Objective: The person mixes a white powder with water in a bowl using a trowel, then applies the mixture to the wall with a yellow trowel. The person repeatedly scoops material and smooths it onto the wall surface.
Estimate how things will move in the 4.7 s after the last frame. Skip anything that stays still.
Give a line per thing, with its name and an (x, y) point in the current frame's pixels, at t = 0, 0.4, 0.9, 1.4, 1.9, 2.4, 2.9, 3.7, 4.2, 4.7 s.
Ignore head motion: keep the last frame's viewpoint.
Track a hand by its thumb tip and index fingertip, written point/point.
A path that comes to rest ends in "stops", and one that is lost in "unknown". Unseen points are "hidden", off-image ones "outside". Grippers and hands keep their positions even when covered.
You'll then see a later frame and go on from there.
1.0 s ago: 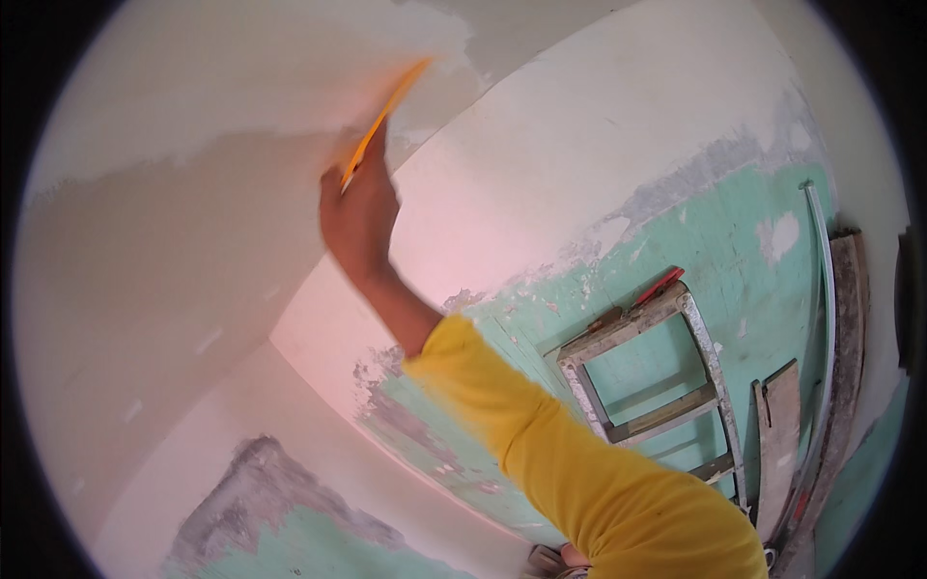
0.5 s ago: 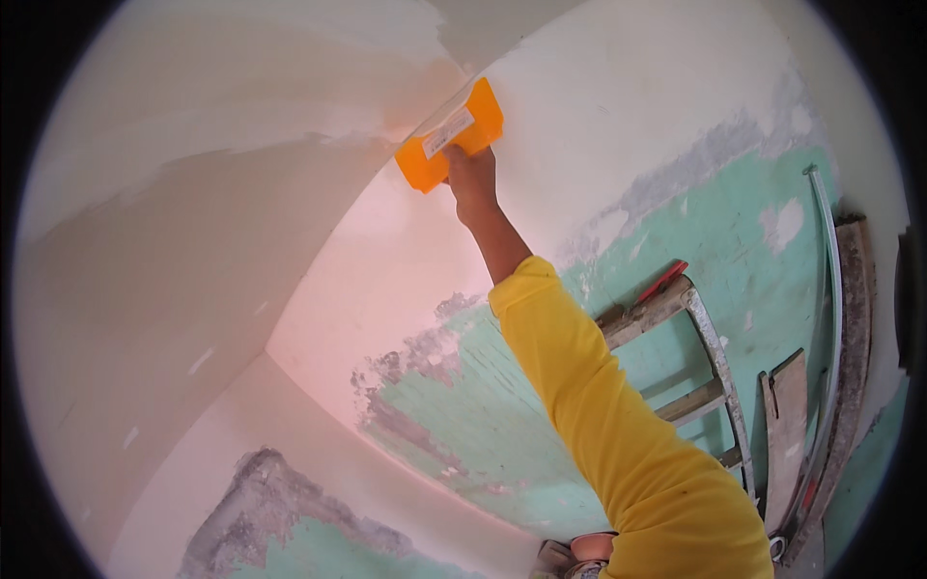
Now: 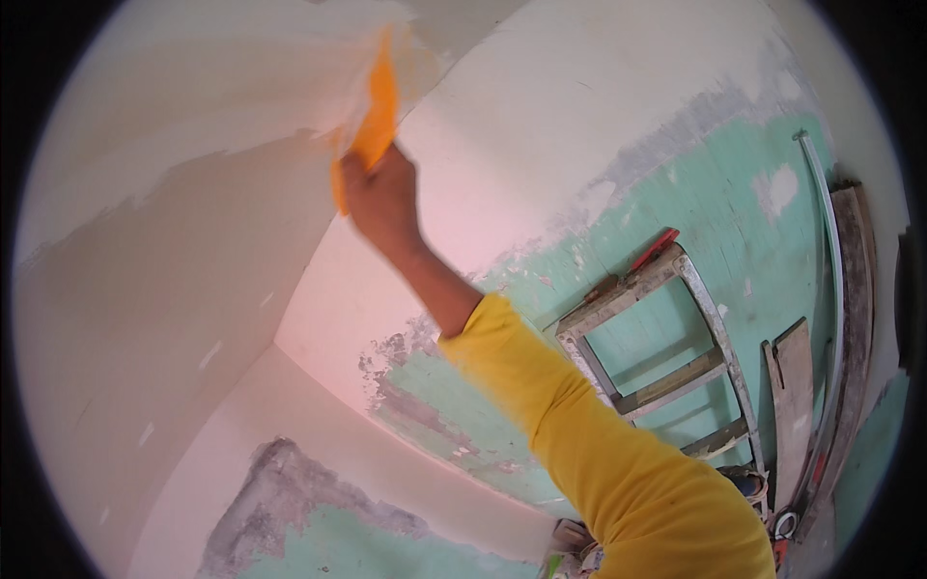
orange plastic plaster spreader: (369, 123) (444, 136) (414, 98) (433, 112) (303, 60) (430, 135) (405, 103) (444, 132) (421, 112) (189, 75)
right hand: (348, 170)/(349, 163) (434, 148)/(437, 135) (395, 119)/(403, 104) (425, 124)/(427, 112) (244, 148)/(306, 70) (417, 152)/(424, 132) (390, 109)/(394, 91) (438, 144)/(442, 128) (414, 120)/(415, 107) (152, 204)/(201, 89)

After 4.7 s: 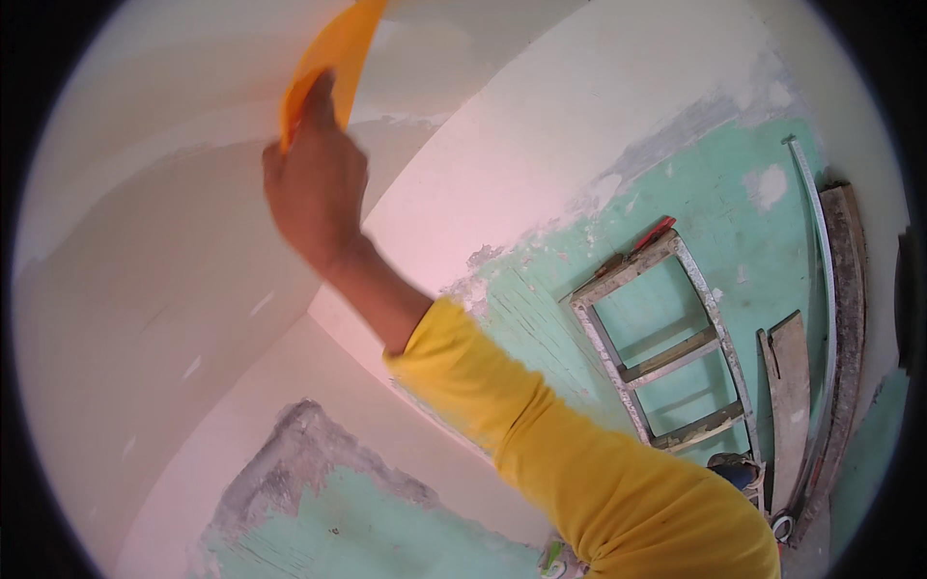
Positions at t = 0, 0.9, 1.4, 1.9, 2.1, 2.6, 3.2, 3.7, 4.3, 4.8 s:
orange plastic plaster spreader: (330, 69) (463, 112) (359, 92) (443, 217) (494, 210) (485, 127) (430, 107) (362, 231) (497, 385) (509, 456)
metal putty knife: hidden hidden hidden hidden hidden hidden hidden hidden (397, 572) (366, 461)
left hand: outside outside outside outside outside outside outside outside (444, 577)/outside (422, 474)/(405, 484)
right hand: (289, 150)/(339, 81) (458, 114)/(462, 103) (319, 150)/(345, 97) (439, 242)/(438, 224) (489, 229)/(489, 214) (480, 135)/(485, 122) (406, 119)/(421, 94) (358, 290)/(351, 259) (534, 394)/(505, 358) (544, 455)/(508, 428)

